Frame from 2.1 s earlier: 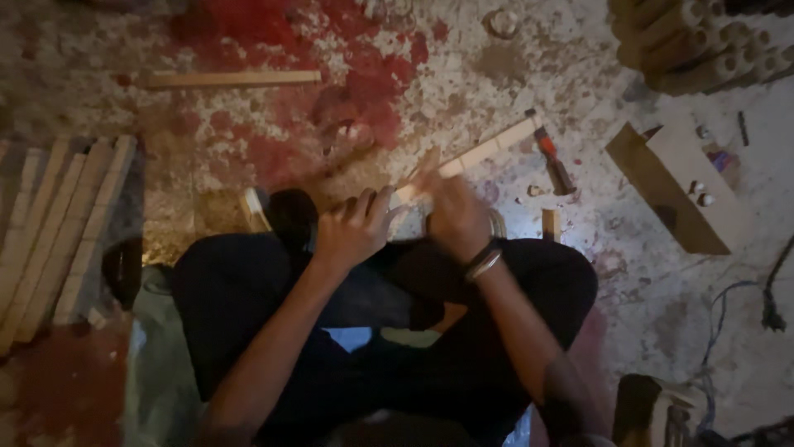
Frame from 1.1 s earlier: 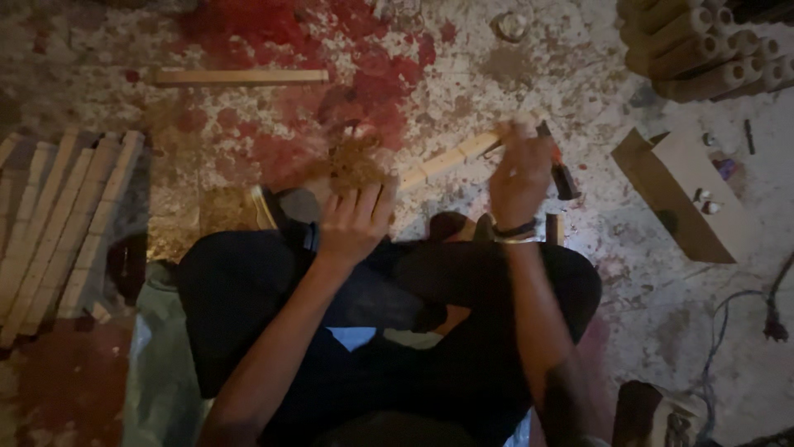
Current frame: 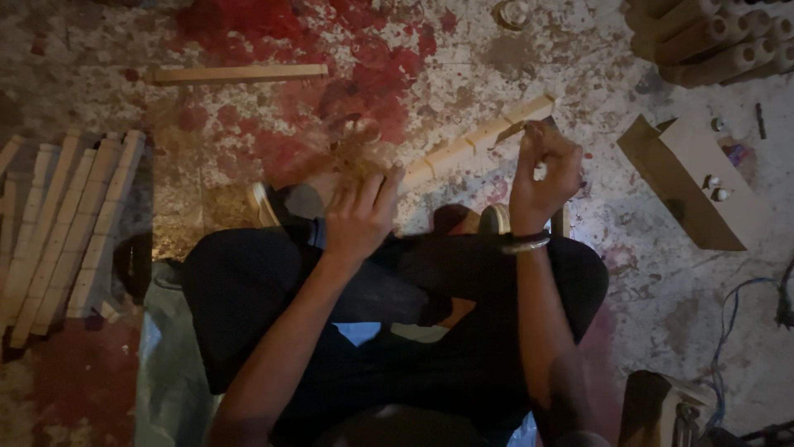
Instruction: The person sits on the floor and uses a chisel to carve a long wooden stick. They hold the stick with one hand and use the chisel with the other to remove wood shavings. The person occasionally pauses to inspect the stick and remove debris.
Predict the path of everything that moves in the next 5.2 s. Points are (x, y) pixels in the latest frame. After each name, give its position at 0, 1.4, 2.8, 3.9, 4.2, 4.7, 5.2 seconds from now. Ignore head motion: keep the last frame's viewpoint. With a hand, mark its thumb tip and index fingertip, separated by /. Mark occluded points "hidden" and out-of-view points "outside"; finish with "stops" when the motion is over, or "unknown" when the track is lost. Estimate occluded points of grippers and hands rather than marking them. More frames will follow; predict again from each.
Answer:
small piece of sandpaper: (512, 130) (510, 114) (438, 162) (509, 127) (502, 125) (489, 137) (420, 174)
left hand: (391, 189)/(395, 163) (422, 198)/(413, 187) (408, 199)/(402, 186) (403, 196)/(396, 174) (403, 195)/(397, 174) (394, 191)/(398, 173) (394, 189)/(397, 173)
right hand: (523, 140)/(539, 137) (505, 129)/(514, 111) (466, 162)/(463, 151) (499, 152)/(499, 127) (492, 154)/(490, 143) (484, 164)/(475, 140) (453, 183)/(440, 165)

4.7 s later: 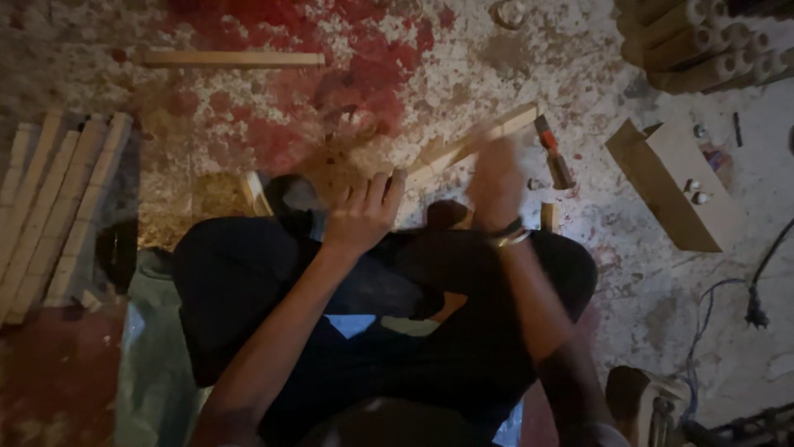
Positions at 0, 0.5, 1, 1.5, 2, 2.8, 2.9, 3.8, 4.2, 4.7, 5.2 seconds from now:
notched wooden stick: (447, 155) (445, 158) (444, 149) (446, 157) (448, 153) (456, 149) (457, 147) (454, 148) (461, 154) stops
small piece of sandpaper: (484, 134) (415, 169) (426, 163) (506, 114) (507, 115) (464, 143) (420, 177) (423, 178) (418, 190) (476, 150) (501, 121)
left hand: (389, 185)/(394, 167) (389, 183)/(393, 167) (391, 187)/(387, 166) (397, 192)/(387, 173) (405, 194)/(394, 183) (408, 191)/(401, 188) (406, 190)/(399, 191) (397, 192)/(398, 219) (395, 193)/(399, 224) (397, 197)/(400, 231) (398, 196)/(399, 233)
right hand: (479, 161)/(470, 136) (447, 178)/(436, 160) (462, 165)/(453, 140) (488, 152)/(477, 127) (496, 144)/(485, 130) (471, 162)/(459, 141) (452, 188)/(435, 164) (460, 172)/(450, 156) (463, 170)/(455, 169) (482, 167)/(468, 156) (503, 150)/(495, 136)

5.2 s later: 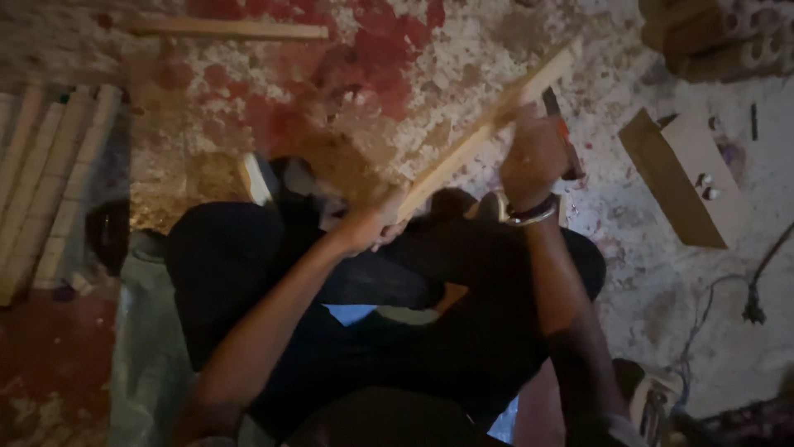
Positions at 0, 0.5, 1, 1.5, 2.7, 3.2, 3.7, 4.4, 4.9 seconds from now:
notched wooden stick: (471, 140) (474, 145) (476, 146) (481, 149) (479, 141) (475, 148) (479, 158) (461, 168) (418, 159)
small piece of sandpaper: (514, 107) (537, 90) (556, 78) (581, 74) (439, 188) (512, 113) (552, 87) (561, 109) (564, 104)
left hand: (402, 183)/(402, 221) (403, 184)/(402, 221) (400, 186)/(409, 217) (403, 190)/(411, 213) (417, 194)/(403, 233) (419, 195)/(407, 235) (425, 206)/(404, 245) (437, 194)/(427, 195) (438, 163)/(440, 127)
right hand: (514, 138)/(506, 123) (520, 124)/(508, 105) (551, 105)/(541, 95) (577, 102)/(573, 95) (467, 183)/(457, 166) (480, 159)/(485, 141) (563, 109)/(567, 89) (553, 123)/(579, 98) (553, 129)/(559, 106)

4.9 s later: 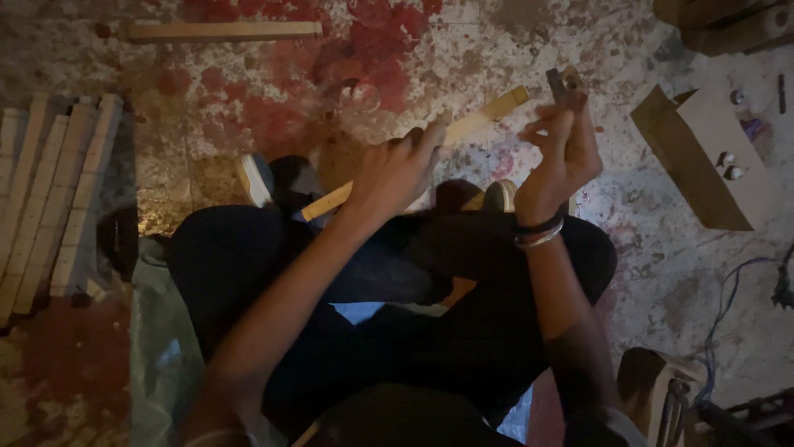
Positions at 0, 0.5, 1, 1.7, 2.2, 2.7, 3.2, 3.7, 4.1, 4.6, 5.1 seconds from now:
notched wooden stick: (419, 151) (416, 153) (409, 132) (423, 137) (427, 138) (440, 150) (441, 153) (435, 151) (426, 155) (432, 159) (423, 151)
small piece of sandpaper: (569, 87) (459, 125) (498, 100) (465, 131) (465, 136) (526, 104) (515, 107) (490, 108) (486, 110) (496, 113) (462, 145)
left hand: (440, 155)/(440, 118) (427, 154)/(421, 139) (425, 138)/(411, 117) (450, 141)/(445, 128) (454, 152)/(454, 136) (452, 155)/(445, 127) (451, 165)/(443, 141) (443, 161)/(437, 134) (431, 172)/(425, 134) (429, 179)/(420, 159) (433, 165)/(415, 149)
right hand: (558, 113)/(564, 89) (477, 131)/(463, 108) (494, 119)/(494, 108) (469, 144)/(471, 117) (478, 138)/(467, 134) (513, 113)/(519, 100) (516, 121)/(517, 110) (483, 126)/(486, 112) (478, 127)/(476, 118) (481, 138)/(474, 118) (482, 142)/(471, 132)

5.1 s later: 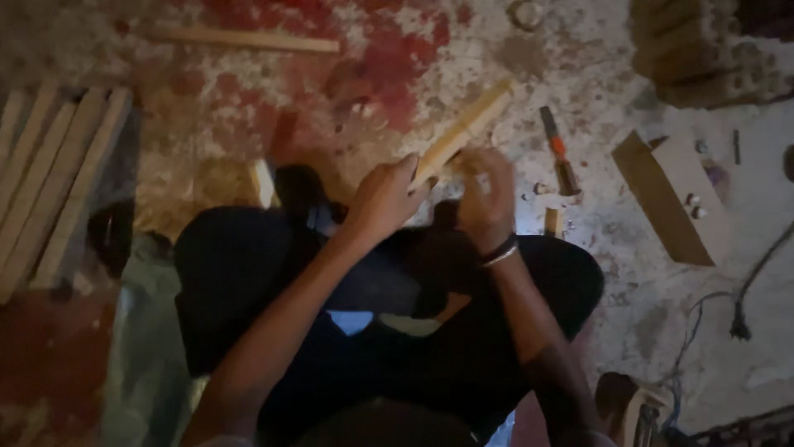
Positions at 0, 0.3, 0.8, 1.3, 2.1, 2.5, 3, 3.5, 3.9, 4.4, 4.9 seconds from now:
notched wooden stick: (424, 170) (426, 173) (431, 177) (421, 178) (422, 178) (427, 177) (431, 186) (423, 180) (420, 174) (415, 170) (393, 169)
small piece of sandpaper: (464, 166) (499, 136) (500, 131) (500, 131) (472, 150) (437, 184) (520, 127) (502, 139) (529, 134) (524, 129) (502, 149)
left hand: (433, 184)/(417, 168) (437, 184)/(424, 169) (430, 192)/(422, 168) (415, 189)/(414, 165) (422, 186)/(412, 168) (433, 194)/(419, 183) (434, 204)/(418, 187) (425, 191)/(412, 169) (398, 181)/(403, 169) (420, 182)/(419, 159) (399, 181)/(400, 160)
right hand: (483, 165)/(473, 156) (508, 147)/(511, 133) (494, 148)/(499, 132) (483, 162)/(483, 137) (479, 164)/(476, 140) (474, 176)/(469, 157) (503, 164)/(502, 140) (492, 164)/(497, 144) (523, 154)/(518, 140) (526, 147)/(527, 135) (491, 163)/(500, 128)

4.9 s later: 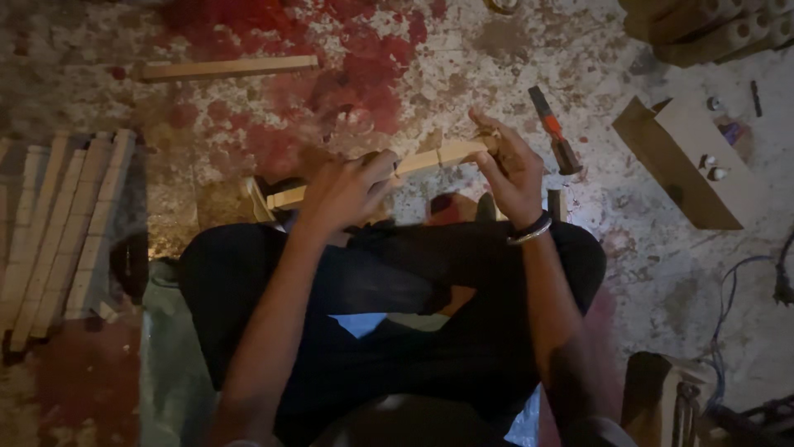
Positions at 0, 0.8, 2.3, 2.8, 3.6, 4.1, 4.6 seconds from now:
notched wooden stick: (385, 170) (402, 181) (387, 166) (359, 135) (395, 157) stops
small piece of sandpaper: (489, 137) (501, 128) (479, 138) (459, 157) (436, 172) (435, 174) (429, 178)
left hand: (392, 181)/(390, 160) (414, 187)/(410, 164) (402, 169)/(395, 152) (376, 144)/(373, 143) (415, 178)/(415, 170) (413, 174)/(409, 181) (413, 172)/(410, 180)
right hand: (479, 152)/(484, 115) (507, 134)/(510, 116) (491, 152)/(492, 155) (458, 157)/(458, 155) (438, 182)/(432, 157) (436, 190)/(428, 171) (446, 176)/(438, 167)

